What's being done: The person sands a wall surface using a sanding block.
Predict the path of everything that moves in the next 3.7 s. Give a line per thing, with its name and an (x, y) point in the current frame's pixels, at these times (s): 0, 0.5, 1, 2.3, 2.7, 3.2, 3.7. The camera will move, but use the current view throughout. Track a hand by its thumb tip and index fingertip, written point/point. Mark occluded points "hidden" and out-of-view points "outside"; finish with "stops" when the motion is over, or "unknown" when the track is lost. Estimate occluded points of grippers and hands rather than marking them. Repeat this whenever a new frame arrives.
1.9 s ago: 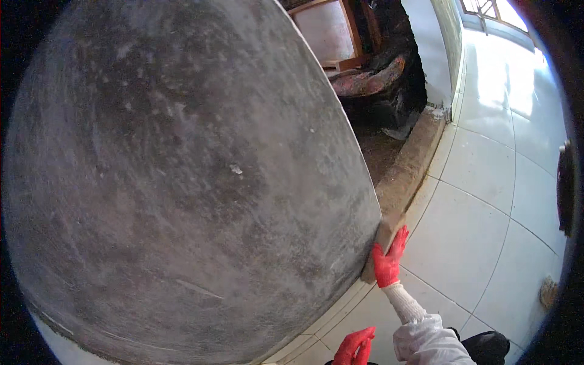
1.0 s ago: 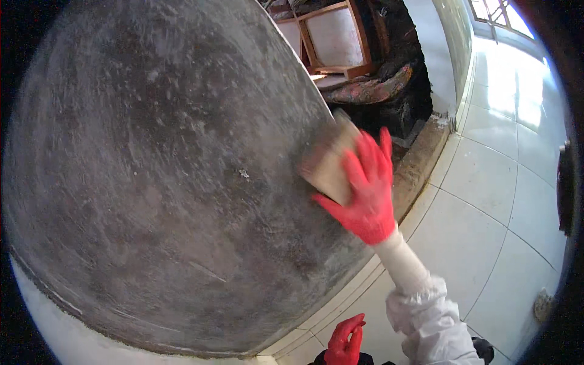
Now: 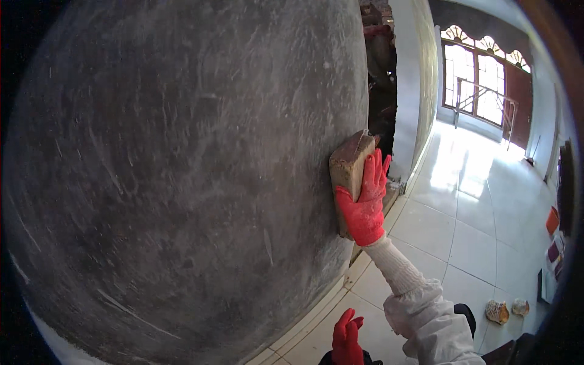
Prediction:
wooden sanding block: (354, 182) (348, 278) (359, 167) (347, 131) (331, 294) (313, 249) (300, 209)
left hand: (350, 326)/(348, 313) (358, 328)/(355, 314) (340, 330)/(334, 320) (334, 333)/(324, 321) (326, 354)/(315, 339) (313, 361)/(299, 347) outside/(291, 356)
right hand: (336, 189)/(368, 155) (344, 269)/(366, 253) (339, 177)/(369, 151) (321, 151)/(358, 111) (317, 300)/(343, 278) (286, 270)/(315, 244) (268, 243)/(314, 196)

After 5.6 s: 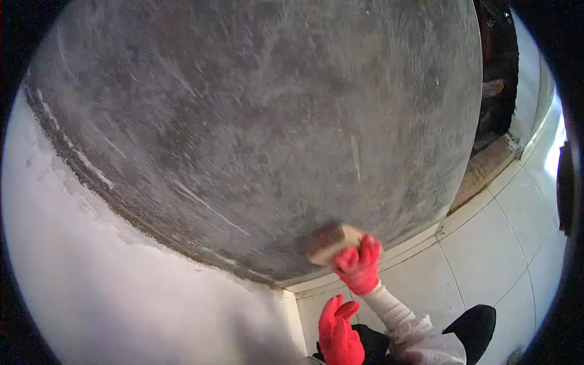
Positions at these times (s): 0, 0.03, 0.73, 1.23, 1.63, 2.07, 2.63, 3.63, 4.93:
wooden sanding block: (339, 249) (331, 239) (321, 250) (332, 275) (238, 196) (297, 277) (326, 273) (475, 81) (455, 203)
left hand: (344, 321)/(335, 300) (342, 322)/(333, 300) (327, 334)/(315, 314) (319, 343)/(301, 323) (309, 342)/(290, 320) (313, 332)/(301, 313) (324, 324)/(310, 303) (373, 289)/(358, 272) (335, 317)/(321, 292)
right hand: (336, 263)/(341, 252) (326, 257)/(330, 242) (313, 266)/(314, 254) (316, 284)/(320, 273) (232, 243)/(222, 221) (291, 292)/(271, 287) (318, 284)/(309, 279) (442, 112)/(477, 81) (449, 195)/(471, 199)

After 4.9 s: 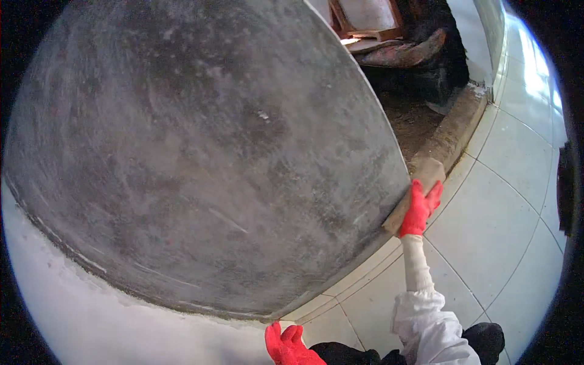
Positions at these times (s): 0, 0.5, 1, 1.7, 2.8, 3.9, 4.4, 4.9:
wooden sanding block: (414, 196) (378, 220) (317, 280) (387, 216) (293, 296) (222, 273) (204, 136) (115, 139)
left hand: (276, 344)/(269, 324) (287, 345)/(278, 321) (294, 350)/(279, 325) (285, 356)/(275, 334) (280, 357)/(272, 337) (278, 347)/(276, 327) (293, 343)/(294, 325) (289, 340)/(274, 325)
right hand: (403, 192)/(432, 183) (374, 221)/(391, 212) (314, 283)/(318, 268) (379, 212)/(413, 198) (290, 310)/(287, 294) (225, 289)/(221, 270) (204, 163)/(186, 118) (123, 163)/(96, 132)

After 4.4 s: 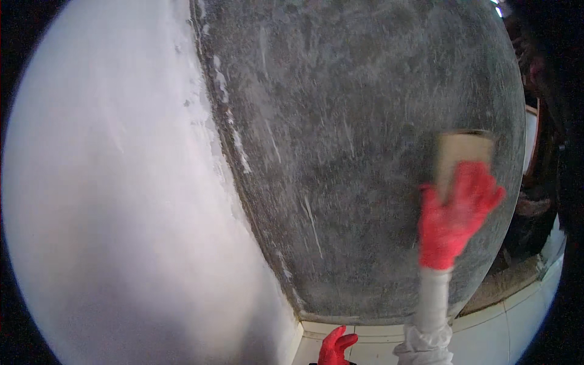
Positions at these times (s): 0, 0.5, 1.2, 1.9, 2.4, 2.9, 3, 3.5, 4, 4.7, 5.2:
wooden sanding block: (461, 178) (425, 118) (388, 214) (454, 208) (483, 278) (442, 309) (461, 304) (442, 311) (389, 287) (349, 296) (376, 245)
left hand: (331, 346)/(337, 333) (342, 342)/(341, 324) (328, 363)/(328, 343) (360, 347)/(354, 328) (361, 349)/(359, 329) (354, 337)/(353, 317) (354, 337)/(354, 316) (358, 337)/(359, 314) (353, 347)/(354, 327) (331, 354)/(332, 333) (307, 362)/(310, 342)
right hand: (438, 187)/(465, 161) (404, 131)/(412, 93) (359, 240)/(368, 221) (422, 219)/(451, 202) (485, 269)/(503, 272) (428, 304)/(450, 303) (461, 296)/(478, 304) (430, 305)/(452, 311) (370, 302)/(378, 290) (328, 305)/(332, 295) (350, 270)/(375, 245)

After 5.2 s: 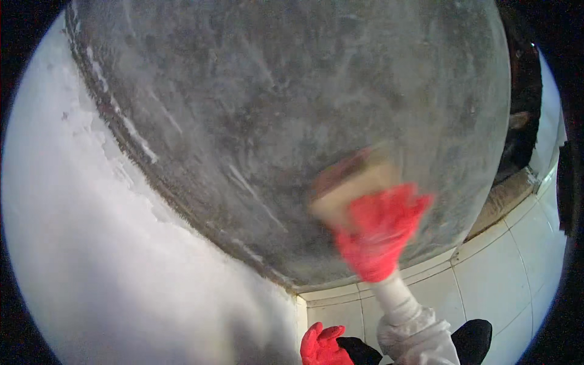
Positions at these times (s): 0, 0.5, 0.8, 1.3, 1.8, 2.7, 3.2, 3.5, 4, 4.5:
wooden sanding block: (358, 196) (365, 231) (347, 283) (405, 76) (478, 78) (384, 165) (212, 26) (445, 170) (425, 107) (405, 196)
left hand: (321, 354)/(316, 330) (324, 348)/(320, 324) (346, 334)/(344, 310) (372, 307)/(371, 285) (382, 302)/(381, 278) (409, 190)/(371, 170) (274, 42)/(172, 23) (429, 206)/(461, 179) (416, 153)/(441, 97) (397, 223)/(424, 194)
right hand: (334, 233)/(356, 197) (350, 243)/(362, 237) (339, 297)/(324, 288) (376, 111)/(398, 57) (452, 74)/(482, 42) (380, 195)/(389, 144) (484, 180)/(507, 167) (479, 182)/(495, 172) (489, 171)/(497, 162) (500, 155)/(502, 145)

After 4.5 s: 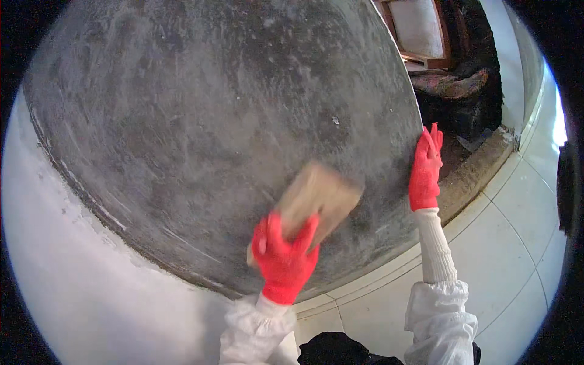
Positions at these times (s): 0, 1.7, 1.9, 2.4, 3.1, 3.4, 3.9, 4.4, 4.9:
wooden sanding block: (304, 217) (327, 284) (274, 285) (299, 291) (349, 255) (380, 210) (120, 140) (267, 226) (267, 46)
left hand: (310, 240)/(314, 213) (334, 286)/(339, 278) (288, 294)/(274, 291) (306, 299)/(300, 292) (349, 262)/(371, 253) (381, 225)/(404, 207) (166, 146)/(113, 127) (279, 231)/(270, 220) (283, 77)/(292, 23)
right hand: (423, 136)/(426, 123) (424, 109)/(427, 92) (421, 120)/(426, 95) (418, 122)/(420, 99) unknown

